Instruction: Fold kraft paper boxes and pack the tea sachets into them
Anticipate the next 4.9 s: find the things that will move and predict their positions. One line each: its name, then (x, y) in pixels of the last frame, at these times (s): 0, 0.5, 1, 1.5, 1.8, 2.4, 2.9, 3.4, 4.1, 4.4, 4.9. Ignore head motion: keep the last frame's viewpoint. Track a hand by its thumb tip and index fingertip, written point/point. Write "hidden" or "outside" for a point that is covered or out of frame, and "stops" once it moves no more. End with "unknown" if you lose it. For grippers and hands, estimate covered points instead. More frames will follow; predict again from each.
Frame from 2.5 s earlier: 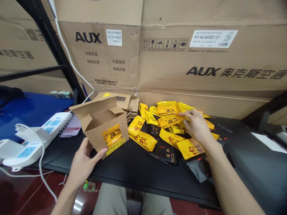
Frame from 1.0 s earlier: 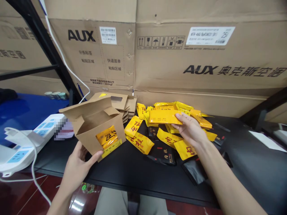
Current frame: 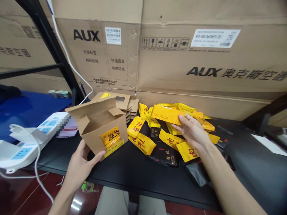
kraft paper box with window: (104, 131) (106, 132) (108, 130) (107, 129) (110, 132) (111, 130) (113, 130) (110, 133) (113, 130) (112, 130) (110, 128)
yellow tea sachet: (168, 115) (167, 117) (166, 118) (167, 119) (167, 119) (115, 124) (71, 108) hidden hidden hidden hidden
left hand: (105, 147)/(96, 138) (106, 149)/(97, 139) (98, 141)/(83, 117) (99, 136)/(77, 117) (101, 136)/(73, 118) (109, 148)/(101, 135) stops
right hand: (178, 115)/(177, 113) (175, 116)/(176, 114) (174, 117)/(175, 115) (175, 117)/(175, 115) (174, 118)/(174, 115) (136, 99)/(135, 100) (91, 93)/(87, 96) (90, 122)/(93, 123) (97, 131)/(101, 137) (93, 117)/(96, 125) (170, 112)/(169, 109)

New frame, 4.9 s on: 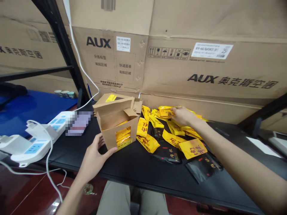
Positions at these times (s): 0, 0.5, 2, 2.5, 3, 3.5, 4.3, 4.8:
yellow tea sachet: (167, 111) (171, 111) (168, 120) (170, 122) (171, 122) stops
right hand: (172, 115)/(172, 112) (176, 115)/(175, 115) (175, 120)/(177, 121) (178, 117)/(180, 116) (178, 117)/(182, 117) (178, 118)/(180, 116) (176, 120)/(178, 115) (177, 118)/(177, 116)

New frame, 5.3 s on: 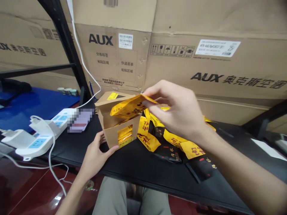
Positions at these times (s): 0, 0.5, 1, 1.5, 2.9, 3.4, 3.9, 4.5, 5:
kraft paper box with window: (120, 128) (118, 128) (119, 127) (119, 127) (117, 126) (116, 126) stops
yellow tea sachet: (131, 106) (116, 119) (115, 124) stops
yellow tea sachet: hidden hidden hidden hidden (209, 109) (179, 115) (176, 119) stops
right hand: (146, 101)/(143, 99) (124, 110)/(124, 110) (124, 118)/(128, 124) (122, 110)/(121, 118) (210, 103)/(210, 105) (176, 115)/(181, 115) (173, 119)/(178, 123) (171, 120)/(174, 122) (171, 120)/(175, 125)

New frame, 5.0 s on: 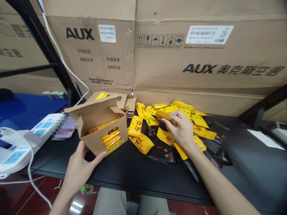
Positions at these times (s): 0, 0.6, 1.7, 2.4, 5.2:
yellow tea sachet: (167, 118) (163, 116) (83, 108) hidden hidden
right hand: (163, 119)/(168, 123) (164, 118)/(170, 119) (90, 115)/(100, 118) (80, 134)/(91, 139) (192, 131)/(200, 123)

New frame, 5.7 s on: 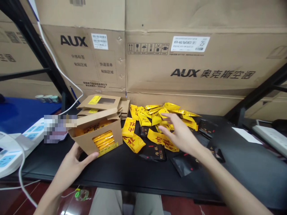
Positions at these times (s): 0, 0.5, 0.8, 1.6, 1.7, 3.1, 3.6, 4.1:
kraft paper box with window: (97, 134) (97, 133) (98, 132) (96, 136) (96, 136) hidden hidden (187, 115)
left hand: (97, 148)/(91, 139) (91, 143)/(70, 128) (90, 143)/(74, 128) (79, 132)/(82, 124) (78, 132)/(81, 125) (92, 143)/(91, 138) (94, 143)/(93, 141) (99, 138)/(97, 135)
right hand: (159, 126)/(159, 115) (107, 127)/(108, 117) (101, 112)/(104, 97) (103, 125)/(100, 122) (103, 125)/(99, 122) unknown

